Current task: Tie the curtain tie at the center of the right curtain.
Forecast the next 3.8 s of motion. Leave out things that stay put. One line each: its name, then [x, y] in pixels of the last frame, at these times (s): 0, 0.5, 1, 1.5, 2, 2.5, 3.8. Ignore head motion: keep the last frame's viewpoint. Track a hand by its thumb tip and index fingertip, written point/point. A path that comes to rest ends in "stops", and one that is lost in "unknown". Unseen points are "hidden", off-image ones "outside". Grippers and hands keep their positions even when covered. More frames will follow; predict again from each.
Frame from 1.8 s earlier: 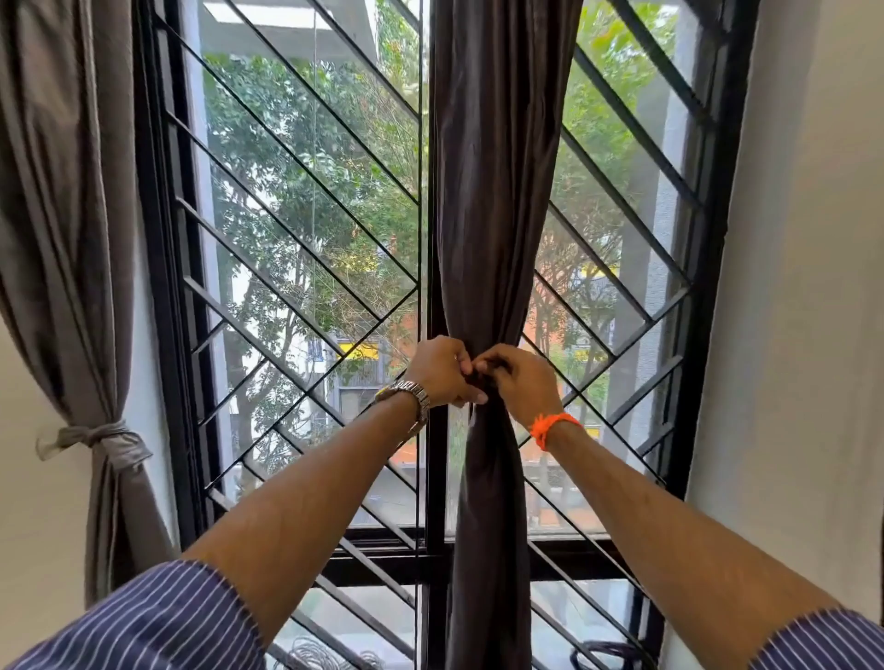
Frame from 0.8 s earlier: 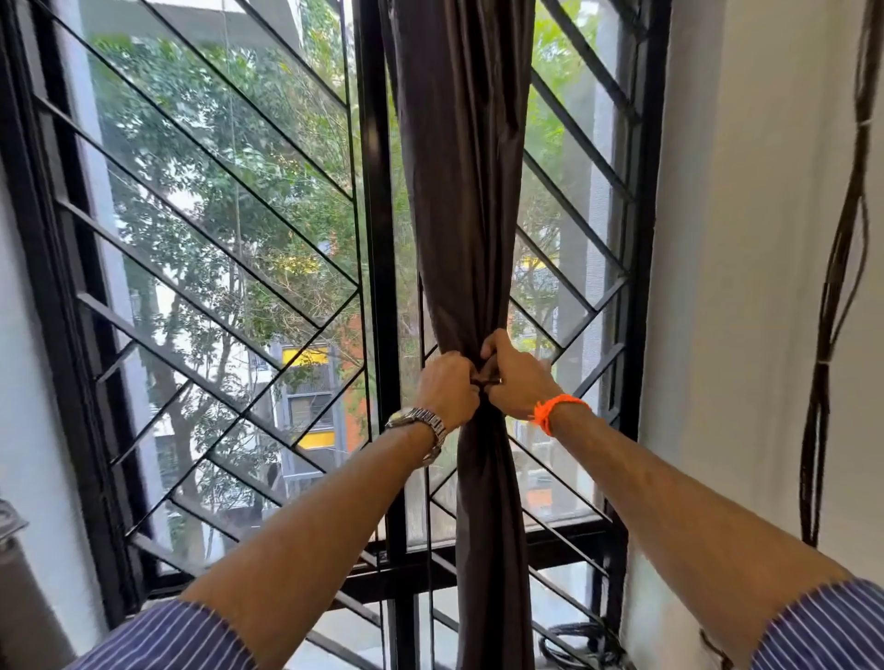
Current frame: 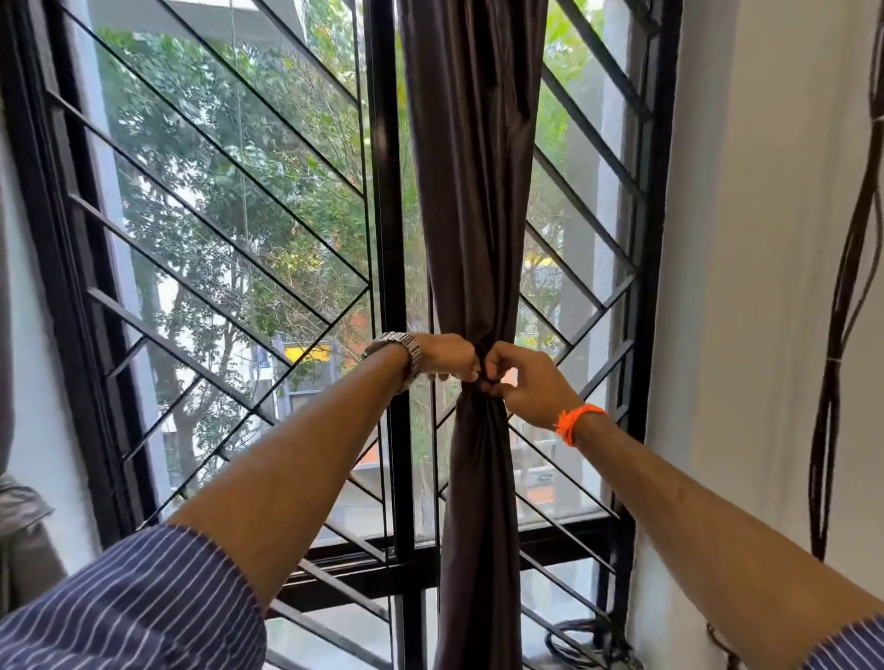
dark brown curtain: [478, 290] [484, 289] [498, 284] [500, 290] [487, 284] [482, 287] [433, 134]
dark brown curtain tie: [479, 383] [487, 381] [497, 383] [500, 381] [489, 385] [479, 385] [118, 406]
left hand: [468, 375]/[466, 381] [478, 372]/[474, 375] [483, 376]/[490, 387] [474, 376]/[474, 372] [465, 376]/[464, 374] [430, 383]/[447, 365] [461, 188]/[396, 118]
right hand: [500, 391]/[496, 378] [501, 389]/[504, 372] [508, 387]/[503, 378] [526, 389]/[535, 390] [509, 389]/[520, 391] [534, 370]/[527, 380] [406, 118]/[462, 84]

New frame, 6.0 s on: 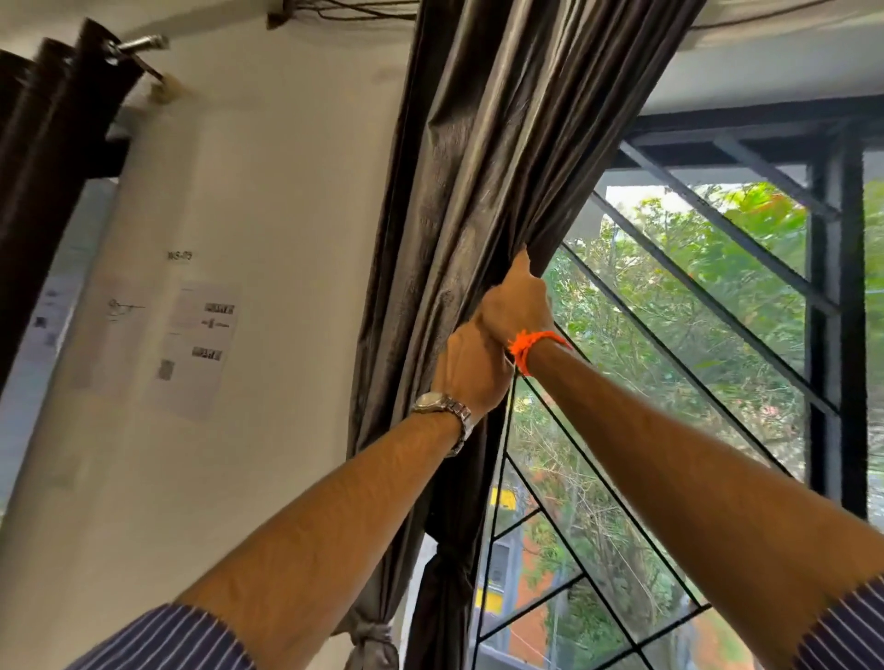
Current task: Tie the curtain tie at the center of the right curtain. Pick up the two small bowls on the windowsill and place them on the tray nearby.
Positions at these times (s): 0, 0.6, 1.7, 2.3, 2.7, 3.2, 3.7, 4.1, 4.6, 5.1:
dark brown curtain: [518, 283] [585, 326] outside stops
left hand: [502, 341]/[504, 342] [586, 415]/[561, 392] outside outside outside outside outside outside outside outside
right hand: [495, 301]/[512, 269] [554, 343]/[583, 297] outside outside outside outside outside outside outside outside

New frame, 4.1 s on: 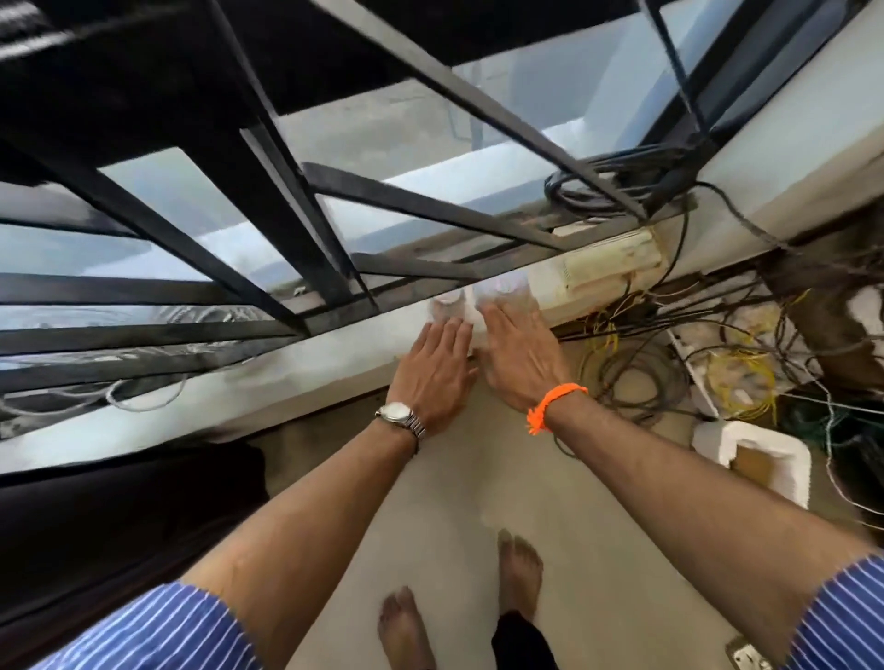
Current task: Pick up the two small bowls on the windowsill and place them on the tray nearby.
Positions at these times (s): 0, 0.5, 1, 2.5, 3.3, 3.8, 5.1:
small cream bowl: [447, 305] [447, 305] [449, 300] [444, 316] [449, 321] [450, 346] [700, 508]
white bowl with leaf pattern: [503, 292] [503, 292] [492, 294] [502, 306] [510, 314] [521, 371] [848, 584]
left hand: [476, 366]/[463, 325] [462, 342]/[435, 305] [466, 315]/[429, 287] [461, 333]/[426, 302] [469, 337]/[434, 313] [474, 352]/[447, 348] [770, 554]/[678, 414]
right hand: [480, 352]/[483, 314] [501, 345]/[492, 304] [488, 321]/[505, 273] [487, 331]/[519, 278] [491, 332]/[521, 287] [534, 344]/[514, 352] outside/[851, 573]

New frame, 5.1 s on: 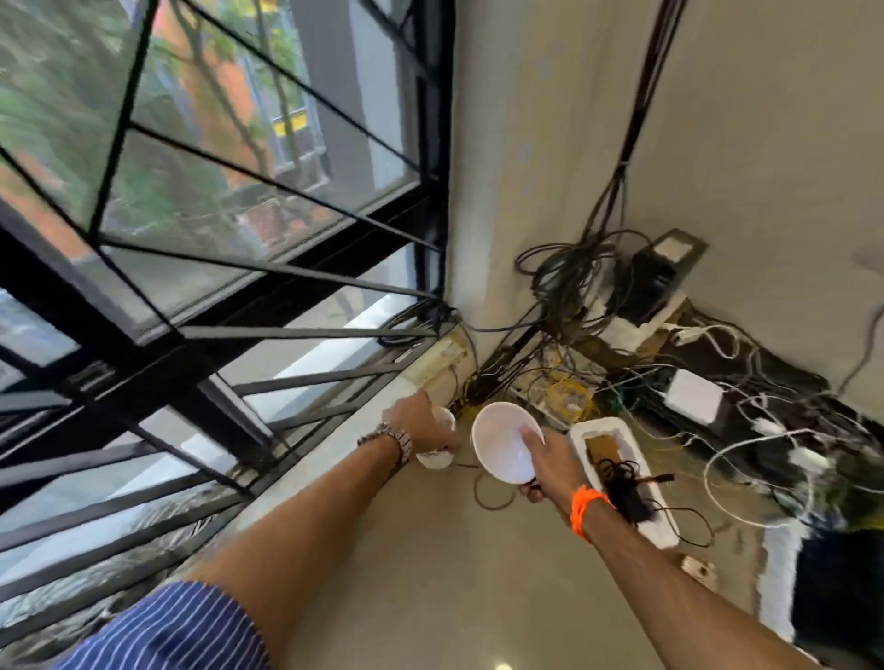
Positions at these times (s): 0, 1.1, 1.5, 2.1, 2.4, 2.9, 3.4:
small cream bowl: [438, 439] outside outside outside outside outside outside
white bowl with leaf pattern: [506, 442] outside outside outside outside outside outside
left hand: [468, 443]/[433, 414] outside outside outside outside outside outside
right hand: [519, 423]/[515, 440] outside outside outside outside outside outside

